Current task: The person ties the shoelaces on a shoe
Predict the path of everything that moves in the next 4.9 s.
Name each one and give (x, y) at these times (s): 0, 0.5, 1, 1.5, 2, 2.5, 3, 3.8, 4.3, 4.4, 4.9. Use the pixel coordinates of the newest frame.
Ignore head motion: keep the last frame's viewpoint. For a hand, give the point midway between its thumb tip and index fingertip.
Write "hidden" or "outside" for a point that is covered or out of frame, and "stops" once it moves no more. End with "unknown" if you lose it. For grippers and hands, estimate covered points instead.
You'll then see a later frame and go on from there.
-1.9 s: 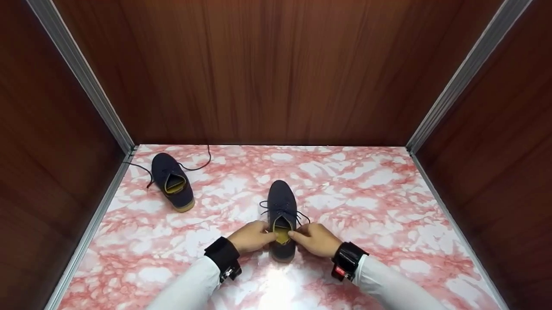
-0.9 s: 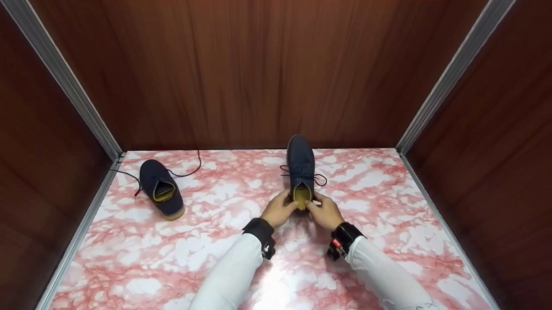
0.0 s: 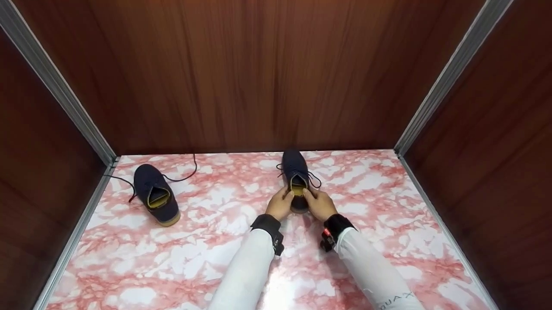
navy shoe with yellow lining: (156, 195) (156, 195) (156, 195) (156, 195) (156, 195) (156, 195) (156, 195) (158, 195) (185, 200) (192, 201) (232, 208)
dark shoelace: (164, 177) (164, 177) (164, 177) (164, 177) (164, 177) (164, 177) (164, 177) (164, 177) (187, 190) (194, 192) (233, 200)
left hand: (296, 185) (292, 189) (279, 188) (253, 191) (192, 187) (141, 202) (148, 205) (162, 200) (191, 206) (198, 207) (232, 216)
right hand: (310, 184) (310, 183) (312, 183) (310, 174) (278, 174) (231, 189) (199, 200) (183, 200) (205, 204) (213, 206) (248, 214)

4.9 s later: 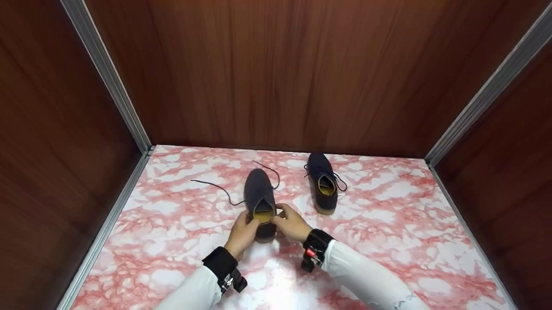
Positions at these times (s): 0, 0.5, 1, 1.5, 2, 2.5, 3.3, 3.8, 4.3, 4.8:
navy shoe with yellow lining: (260, 203) (279, 211) (282, 215) stops
dark shoelace: (261, 195) (280, 203) stops
left hand: (260, 211) (279, 220) (281, 225) (269, 209) (268, 209) (268, 213) (267, 215) (267, 214) (267, 212) (262, 201)
right hand: (276, 211) (294, 220) (297, 224) (304, 202) (295, 199) (301, 204) (304, 202) (304, 204) (306, 205) (309, 189)

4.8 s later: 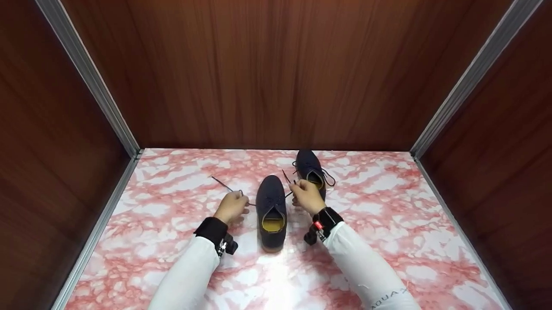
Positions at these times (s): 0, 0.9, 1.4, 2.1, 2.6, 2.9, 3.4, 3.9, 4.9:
dark shoelace: (272, 202) (279, 196) (283, 190) (284, 193) (284, 191) (284, 187) (280, 190) stops
left hand: (251, 199) (269, 168) (282, 177) (274, 188) (275, 185) (283, 188) (283, 189) (280, 186) (279, 187)
right hand: (297, 185) (304, 164) (309, 165) (305, 165) (306, 164) (297, 158) (277, 158) (296, 173) (293, 200)

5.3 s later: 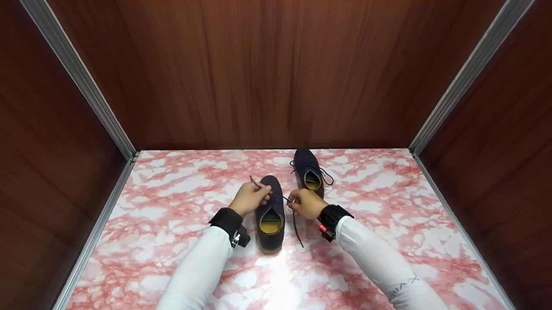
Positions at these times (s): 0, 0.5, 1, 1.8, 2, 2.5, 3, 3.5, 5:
dark shoelace: (279, 195) (279, 196) (280, 194) (279, 182) (278, 182) (274, 179) (268, 176) (265, 179) (269, 193)
right hand: (294, 203) (301, 207) (307, 206) (298, 187) (294, 184) (285, 177) (279, 170) (274, 173) (281, 186)

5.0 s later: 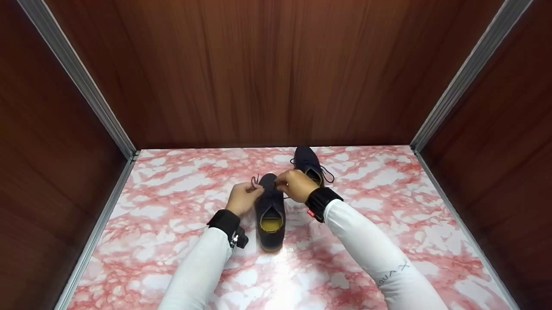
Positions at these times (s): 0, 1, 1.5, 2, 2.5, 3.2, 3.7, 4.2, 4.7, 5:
left hand: (267, 187) (267, 188) (267, 189) (268, 191) (268, 191) (265, 177) (255, 169) (255, 172) (250, 178) (246, 181)
right hand: (281, 184) (291, 198) (295, 186) (308, 172) (314, 162) (303, 167) (300, 171) (309, 164) (317, 167) (320, 169)

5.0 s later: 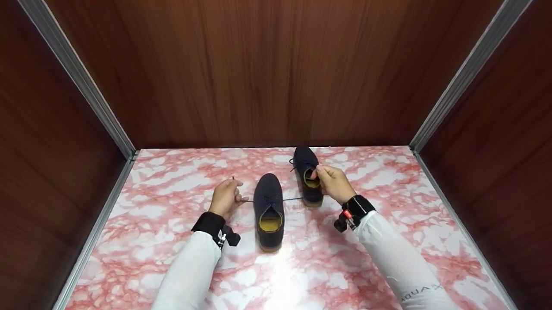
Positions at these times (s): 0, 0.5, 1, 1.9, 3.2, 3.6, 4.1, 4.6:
dark shoelace: (270, 201) (270, 202) (270, 203) (270, 203) (270, 201) (255, 198) (253, 194) (250, 197)
left hand: (245, 181) (242, 189) (241, 196) (250, 206) (253, 208) stops
right hand: (319, 170) (322, 173) (317, 173) (314, 171) (290, 166) (255, 164) (272, 181) (269, 202)

